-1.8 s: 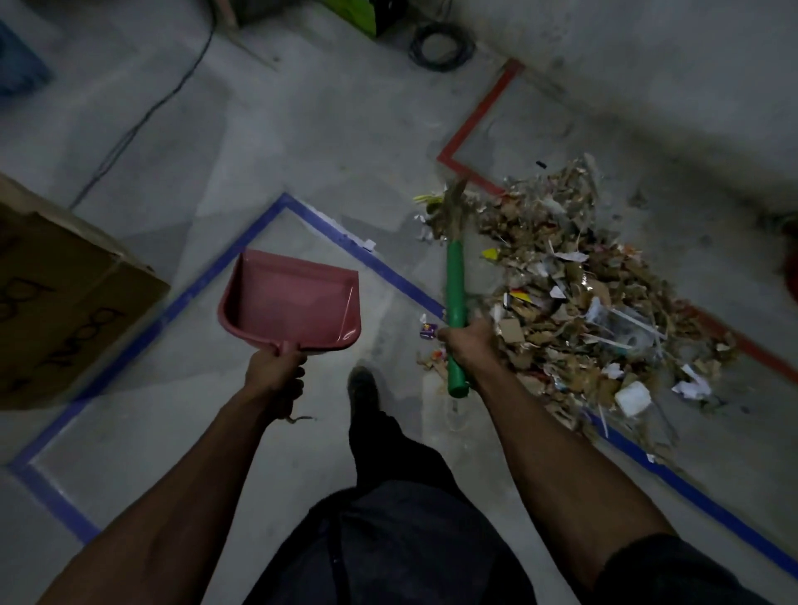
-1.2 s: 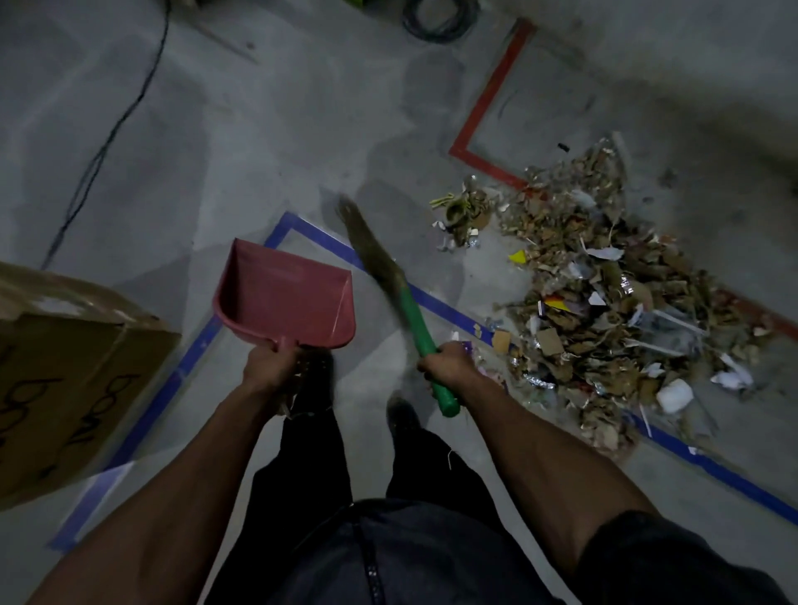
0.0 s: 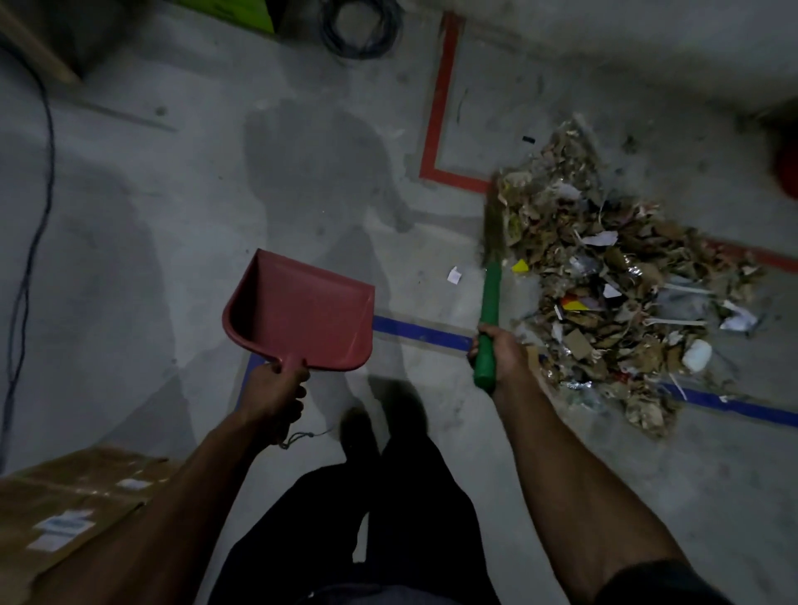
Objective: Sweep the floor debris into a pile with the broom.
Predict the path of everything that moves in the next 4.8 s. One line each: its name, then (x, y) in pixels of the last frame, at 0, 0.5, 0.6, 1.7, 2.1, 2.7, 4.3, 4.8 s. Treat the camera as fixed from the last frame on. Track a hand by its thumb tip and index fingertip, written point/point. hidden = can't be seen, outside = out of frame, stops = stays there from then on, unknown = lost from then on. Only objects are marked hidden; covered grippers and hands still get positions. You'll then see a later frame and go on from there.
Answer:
red plastic dustpan: (302, 313) (345, 215) (357, 198) (310, 174) (287, 159) (337, 30) outside outside
grass broom with green handle: (493, 274) (487, 217) (511, 207) (451, 287) (448, 245) (458, 85) outside outside
pile of cardboard and plastic scraps: (611, 281) (615, 258) (615, 258) (615, 258) (601, 249) (626, 125) outside (710, 28)
left hand: (304, 359)/(305, 378) (341, 260)/(339, 274) (352, 240)/(349, 253) (284, 213)/(276, 229) (259, 202)/(252, 214) (312, 77)/(304, 81) outside outside
right hand: (473, 333)/(477, 334) (479, 288)/(481, 286) (497, 266)/(501, 267) (430, 362)/(432, 367) (416, 322)/(417, 325) (422, 161)/(423, 163) outside (625, 4)/(620, 13)

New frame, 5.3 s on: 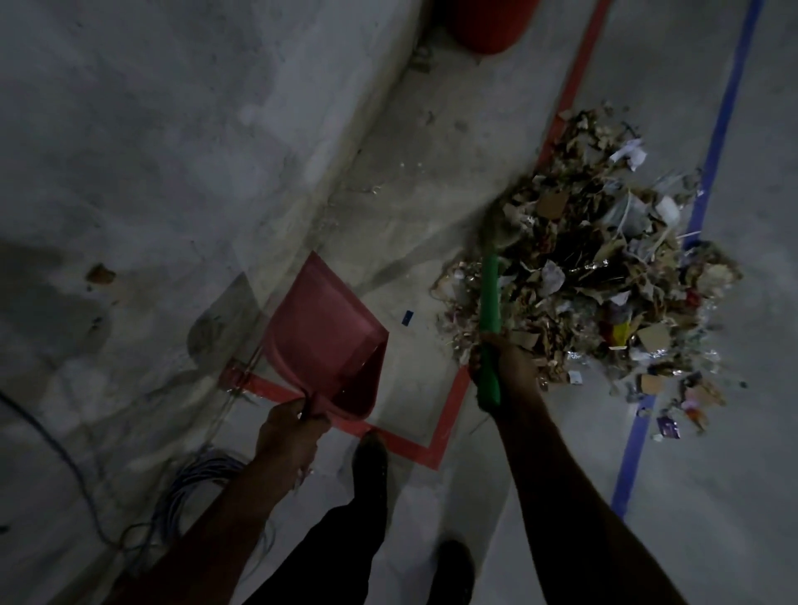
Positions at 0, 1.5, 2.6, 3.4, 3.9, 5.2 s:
red plastic dustpan: (324, 342) (290, 339) (333, 432) (400, 328) (481, 255) (469, 261)
grass broom with green handle: (490, 277) (463, 298) (453, 433) (544, 330) (651, 281) (657, 396)
pile of cardboard and plastic scraps: (592, 256) (579, 271) (629, 338) (637, 269) (681, 231) (672, 262)
left hand: (329, 418)/(327, 413) (296, 411)/(293, 415) (340, 504)/(335, 511) (391, 385)/(387, 392) (468, 297)/(466, 304) (430, 328)/(424, 332)
right hand: (479, 340)/(476, 343) (449, 355)/(452, 357) (481, 559)/(487, 528) (549, 408)/(554, 405) (649, 328)/(647, 334) (603, 571)/(620, 542)

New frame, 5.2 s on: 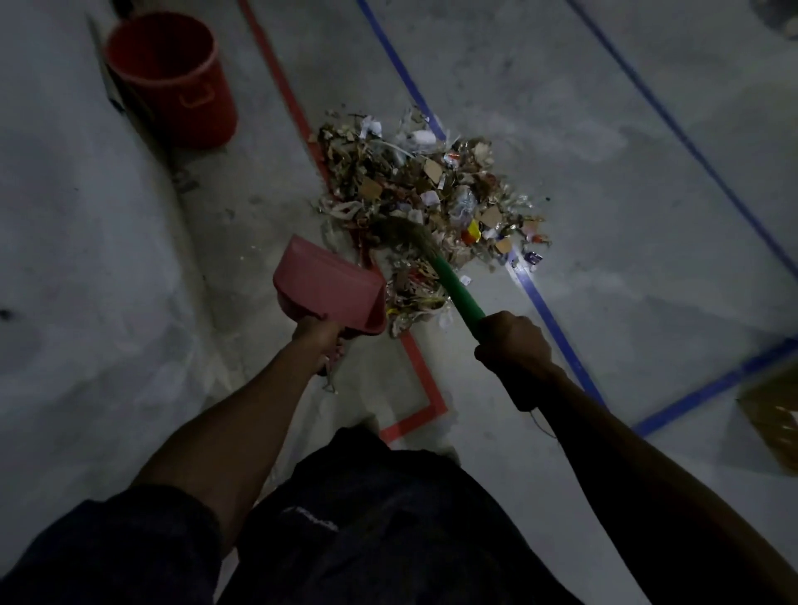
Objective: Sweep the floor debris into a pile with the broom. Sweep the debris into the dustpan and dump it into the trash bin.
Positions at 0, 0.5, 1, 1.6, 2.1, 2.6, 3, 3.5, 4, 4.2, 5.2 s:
red plastic dustpan: (329, 287) (418, 315) (481, 304) (489, 290) (474, 219) (495, 188) (477, 169) (389, 178) (344, 248) (335, 267) (361, 311)
grass broom with green handle: (443, 269) (522, 288) (514, 295) (483, 288) (453, 210) (480, 171) (469, 154) (482, 175) (486, 256) (455, 287) (449, 296)
pile of cardboard and plastic scraps: (418, 200) (460, 201) (460, 201) (460, 201) (460, 201) (460, 201) (460, 201) (460, 201) (460, 201) (460, 201) (427, 240)
left hand: (343, 332)/(343, 336) (436, 341)/(441, 350) (529, 305)/(522, 334) (496, 329)/(491, 331) (457, 260)/(454, 261) (478, 230)/(477, 225) (478, 187)/(467, 214) (394, 219)/(396, 220) (360, 289)/(361, 285) (348, 306)/(348, 304) (367, 340)/(366, 342)
right hand: (484, 349)/(484, 333) (541, 377)/(545, 383) (528, 411)/(542, 406) (486, 384)/(500, 386) (530, 221)/(514, 228) (481, 144)/(474, 151) (459, 129)/(454, 134) (456, 140)/(458, 155) (470, 247)/(479, 258) (449, 287)/(455, 291) (446, 296)/(450, 301)

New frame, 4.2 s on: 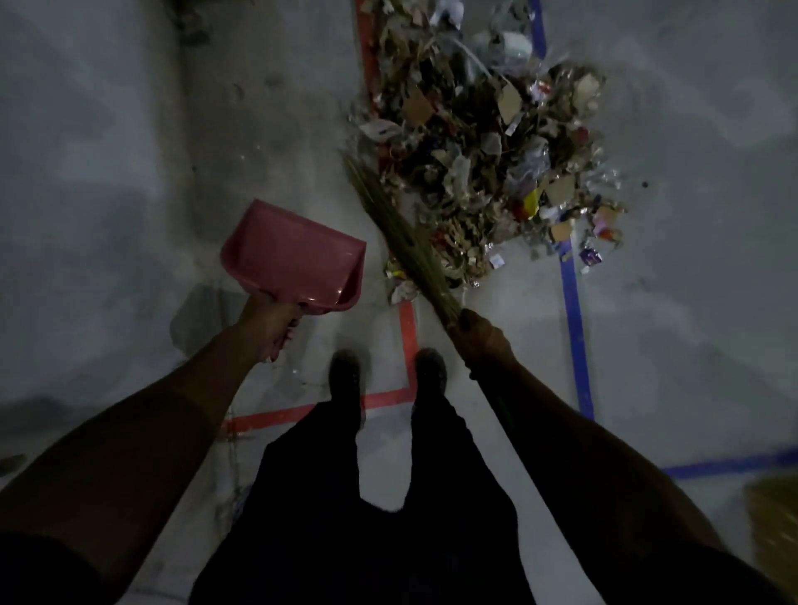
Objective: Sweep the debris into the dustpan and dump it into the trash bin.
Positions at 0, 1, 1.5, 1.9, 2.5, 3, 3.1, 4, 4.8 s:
red plastic dustpan: (295, 257) (350, 282) (352, 286) (359, 284) (394, 286) (431, 284) (434, 276) (427, 208) (428, 202)
grass broom with green handle: (456, 322) (462, 290) (460, 322) (468, 306) (496, 292) (522, 275) (523, 272) (506, 240) (511, 214)
pile of cardboard and plastic scraps: (486, 143) (458, 211) (461, 201) (465, 183) (492, 186) (492, 186) (502, 198) (468, 144) (469, 136)
left hand: (300, 316)/(298, 315) (346, 319)/(343, 322) (345, 322)/(344, 326) (350, 319)/(350, 320) (383, 318)/(384, 316) (423, 314)/(423, 316) (425, 307)/(427, 308) (411, 221)/(409, 221) (414, 199)/(408, 202)
right hand: (446, 322)/(455, 324) (459, 291)/(462, 296) (457, 323)/(464, 331) (464, 304)/(471, 303) (493, 293)/(498, 282) (520, 276)/(522, 268) (522, 273)/(524, 265) (501, 243)/(509, 238) (507, 225)/(515, 227)

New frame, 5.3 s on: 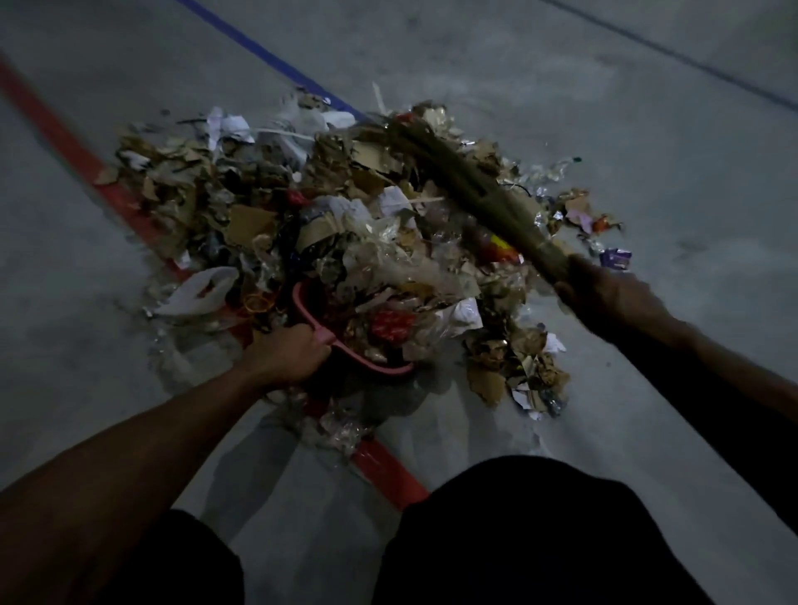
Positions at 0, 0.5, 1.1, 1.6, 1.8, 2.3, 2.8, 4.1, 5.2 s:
red plastic dustpan: (349, 337) (323, 331) (336, 330) (373, 338) (375, 339) (374, 340) (376, 328) hidden hidden
grass broom with green handle: (549, 259) (464, 263) (555, 257) (517, 311) (569, 292) (501, 340) (506, 340) hidden hidden
pile of cardboard and plastic scraps: (349, 225) (343, 225) (344, 226) (345, 224) (347, 227) (346, 227) (346, 226) (391, 226) (391, 226)
left hand: (329, 340)/(316, 353) (307, 339)/(297, 352) (320, 340)/(303, 335) (355, 339)/(344, 325) (351, 341)/(337, 325) (355, 344)/(339, 333) (362, 327)/(340, 319) unknown
right hand: (560, 284)/(565, 272) (470, 281)/(475, 273) (564, 277)/(578, 267) (524, 334)/(532, 324) (571, 313)/(584, 309) (510, 380)/(519, 364) (512, 385)/(518, 351) unknown

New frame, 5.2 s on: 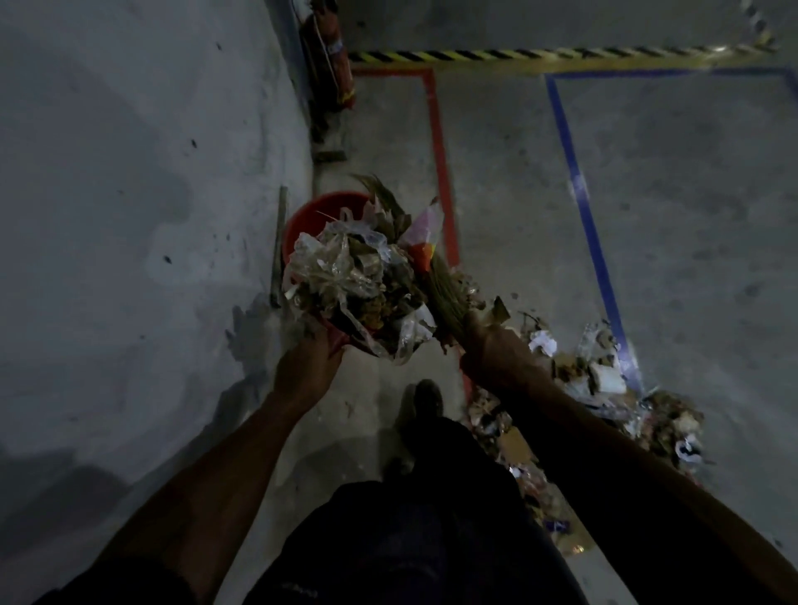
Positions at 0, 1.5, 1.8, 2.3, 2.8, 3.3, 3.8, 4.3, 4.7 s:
red plastic dustpan: (347, 332) hidden (318, 216) (317, 260) (352, 216) (459, 209) (608, 404) outside outside
grass broom with green handle: (454, 314) (383, 227) (392, 240) (403, 260) (446, 271) (538, 319) outside outside outside
right hand: (467, 351)/(472, 310) (383, 238)/(388, 230) (391, 257)/(399, 243) (399, 281)/(408, 263) (439, 290)/(449, 283) (521, 323)/(536, 330) outside outside outside

